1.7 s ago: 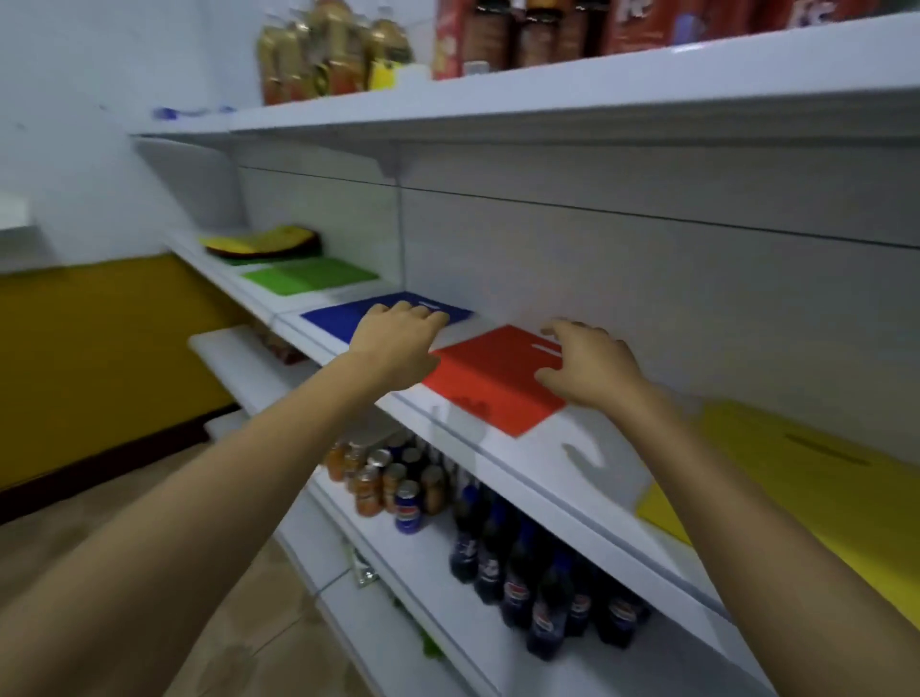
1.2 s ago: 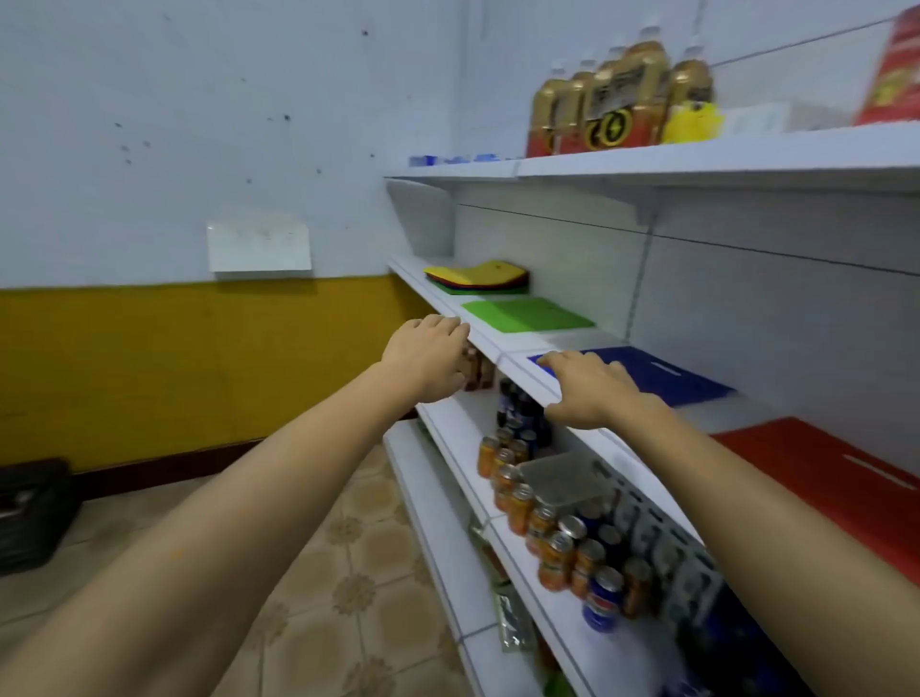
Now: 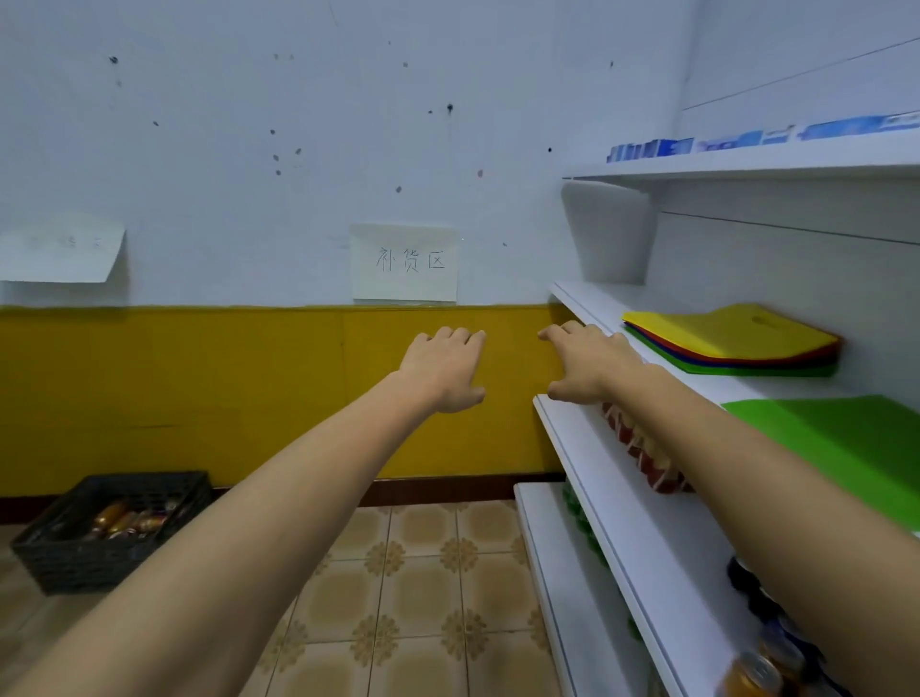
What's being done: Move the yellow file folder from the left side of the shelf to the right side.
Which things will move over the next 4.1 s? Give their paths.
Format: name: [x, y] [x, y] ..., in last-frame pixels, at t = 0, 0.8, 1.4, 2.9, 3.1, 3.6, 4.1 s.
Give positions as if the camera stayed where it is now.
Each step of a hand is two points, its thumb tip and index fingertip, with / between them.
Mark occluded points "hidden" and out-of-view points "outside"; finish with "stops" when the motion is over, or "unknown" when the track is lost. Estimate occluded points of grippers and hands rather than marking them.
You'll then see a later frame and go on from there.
yellow bag-style folder with cut-out handle: [733, 332] [733, 332] [733, 332] [750, 331] [775, 348] [916, 435] outside
left hand: [487, 382]/[483, 321] [594, 323]/[598, 291] [661, 312]/[672, 307] [724, 305]/[708, 304] [747, 309]/[739, 317] [883, 356]/[851, 361] outside
right hand: [547, 384]/[539, 327] [670, 334]/[688, 305] [769, 353]/[791, 355] [787, 320]/[789, 321] [818, 342]/[824, 346] outside unknown

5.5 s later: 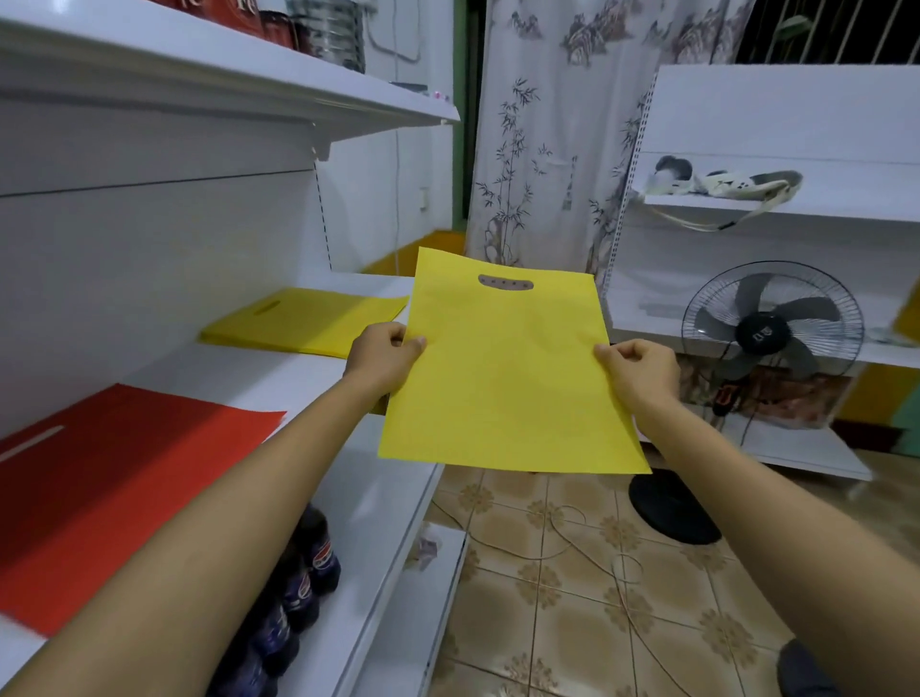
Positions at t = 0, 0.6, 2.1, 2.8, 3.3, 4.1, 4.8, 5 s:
yellow bag-style folder with cut-out handle: [509, 366] [496, 301] [327, 330] [326, 328] [324, 327] [324, 327] hidden hidden
left hand: [422, 336]/[412, 357] [435, 285]/[431, 298] [265, 337]/[251, 337] [266, 341]/[247, 338] [261, 339]/[247, 341] [224, 525]/[138, 558] unknown
right hand: [596, 341]/[600, 359] [549, 279]/[548, 284] [346, 292]/[345, 291] [352, 299]/[343, 291] [351, 288]/[344, 285] [270, 412]/[223, 408] unknown

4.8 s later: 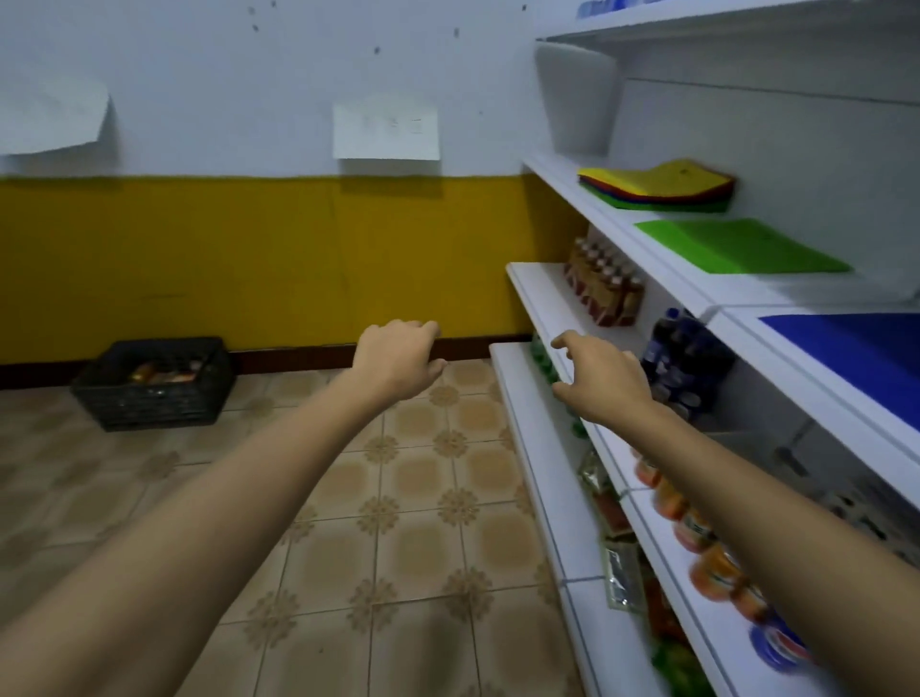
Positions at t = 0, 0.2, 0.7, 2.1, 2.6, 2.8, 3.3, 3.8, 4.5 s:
yellow bag-style folder with cut-out handle: [661, 178] [661, 178] [661, 178] [661, 178] [646, 192] [650, 198] [661, 201] [683, 184] [666, 308]
left hand: [448, 351]/[436, 325] [431, 329]/[421, 306] [448, 243]/[441, 225] [581, 162]/[585, 153] [608, 161]/[612, 157] [620, 166]/[620, 168] [635, 166]/[647, 152] [656, 150]/[667, 154] [678, 234]/[692, 236]
right hand: [557, 376]/[557, 334] [515, 346]/[514, 309] [489, 247]/[491, 223] [612, 166]/[628, 161] [663, 188]/[676, 194] [666, 186]/[667, 198] [679, 175]/[682, 185] [686, 154]/[682, 155] [647, 278]/[670, 276]

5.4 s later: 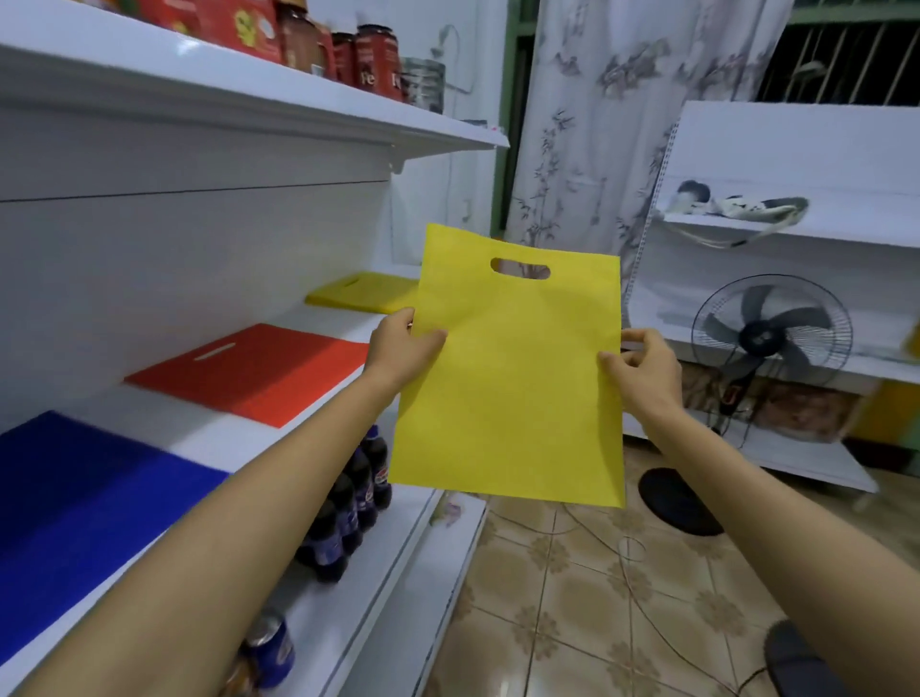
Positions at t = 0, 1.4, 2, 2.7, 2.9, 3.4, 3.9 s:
yellow bag-style folder with cut-out handle: [515, 369] [491, 288] [427, 279] [423, 271] [424, 272] [439, 266] [439, 266]
left hand: [449, 328]/[439, 335] [455, 312]/[454, 314] [403, 280]/[389, 286] [440, 303]/[386, 291] [443, 299]/[384, 297] [412, 298]/[380, 289] [415, 360]/[375, 336]
right hand: [604, 347]/[613, 339] [526, 283]/[523, 282] [459, 275]/[453, 269] [447, 276]/[438, 282] [447, 282]/[439, 290] [441, 274]/[427, 258] [415, 322]/[376, 299]

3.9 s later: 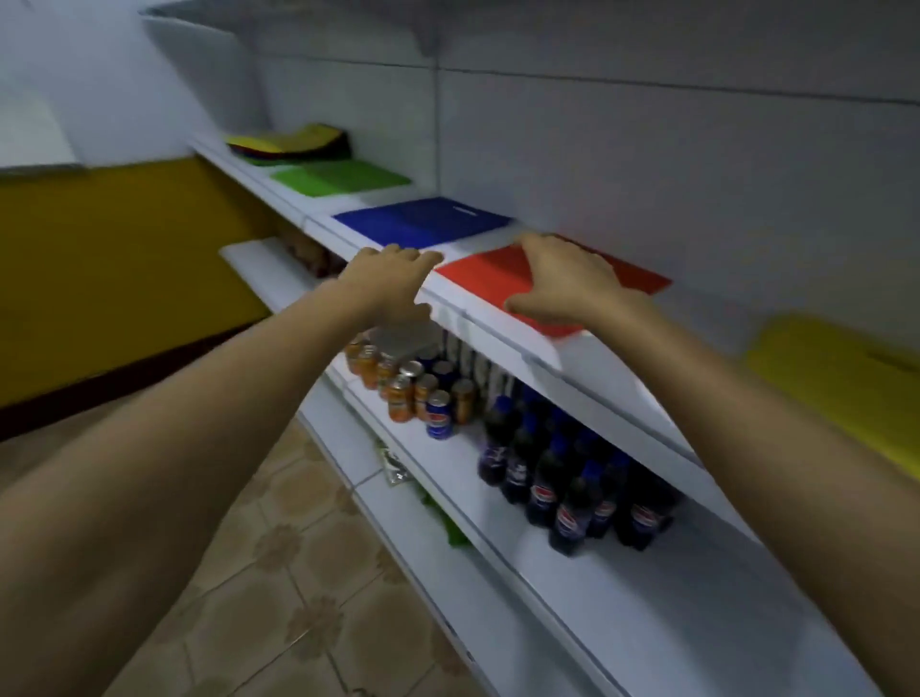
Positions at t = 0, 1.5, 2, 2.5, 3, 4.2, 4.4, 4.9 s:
left hand: [433, 305]/[437, 247] [10, 199]/outside [74, 175]/[62, 141] [142, 133]/[141, 106] [224, 129]/[232, 111] [289, 135]/[298, 128] [290, 130]/[299, 130] [294, 115]/[285, 112]
right hand: [510, 304]/[515, 240] [66, 192]/[46, 147] [129, 169]/[117, 137] [196, 131]/[198, 107] [271, 130]/[284, 111] [310, 139]/[308, 136] [308, 131]/[302, 124] [298, 117]/[309, 120]

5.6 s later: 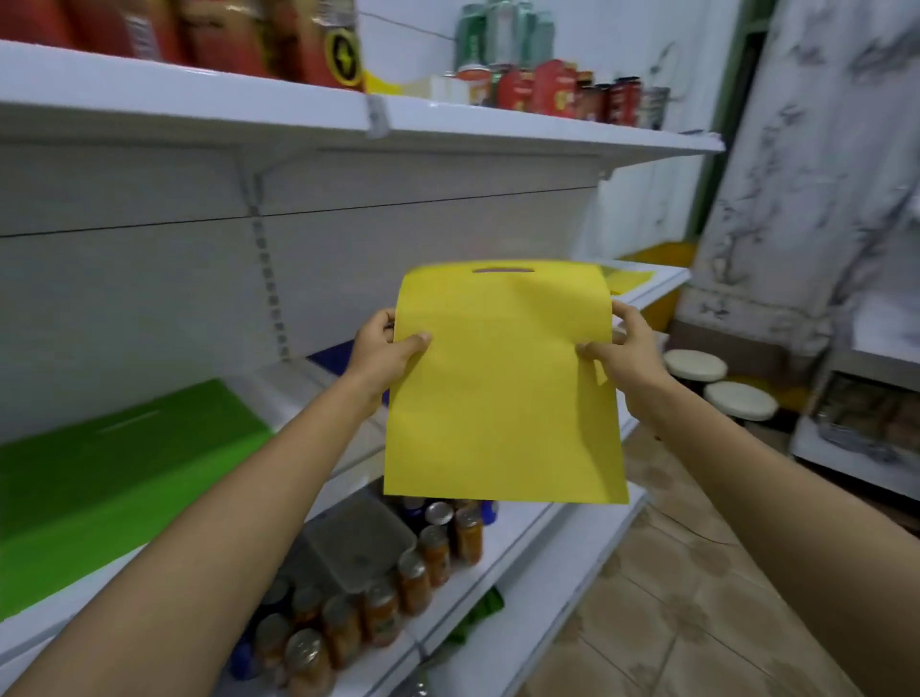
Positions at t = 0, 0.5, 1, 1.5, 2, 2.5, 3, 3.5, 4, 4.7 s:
yellow bag-style folder with cut-out handle: [503, 382] [641, 355] [691, 302] [728, 283] [720, 268] [631, 271] [600, 285] [602, 281] [609, 274] [613, 275]
left hand: [428, 335]/[417, 324] [583, 318]/[576, 309] [640, 281]/[637, 272] [685, 264]/[680, 259] [681, 258]/[681, 256] [599, 263]/[582, 254] [574, 275]/[558, 269] [570, 266]/[550, 264] [578, 253]/[584, 251] [568, 258]/[549, 238]
right hand: [579, 344]/[594, 308] [714, 337]/[727, 315] [751, 304]/[751, 305] [779, 289]/[779, 287] [761, 271]/[760, 272] [656, 259]/[659, 257] [609, 262]/[607, 261] [613, 261]/[604, 255] [616, 257]/[605, 253] [598, 253]/[582, 238]

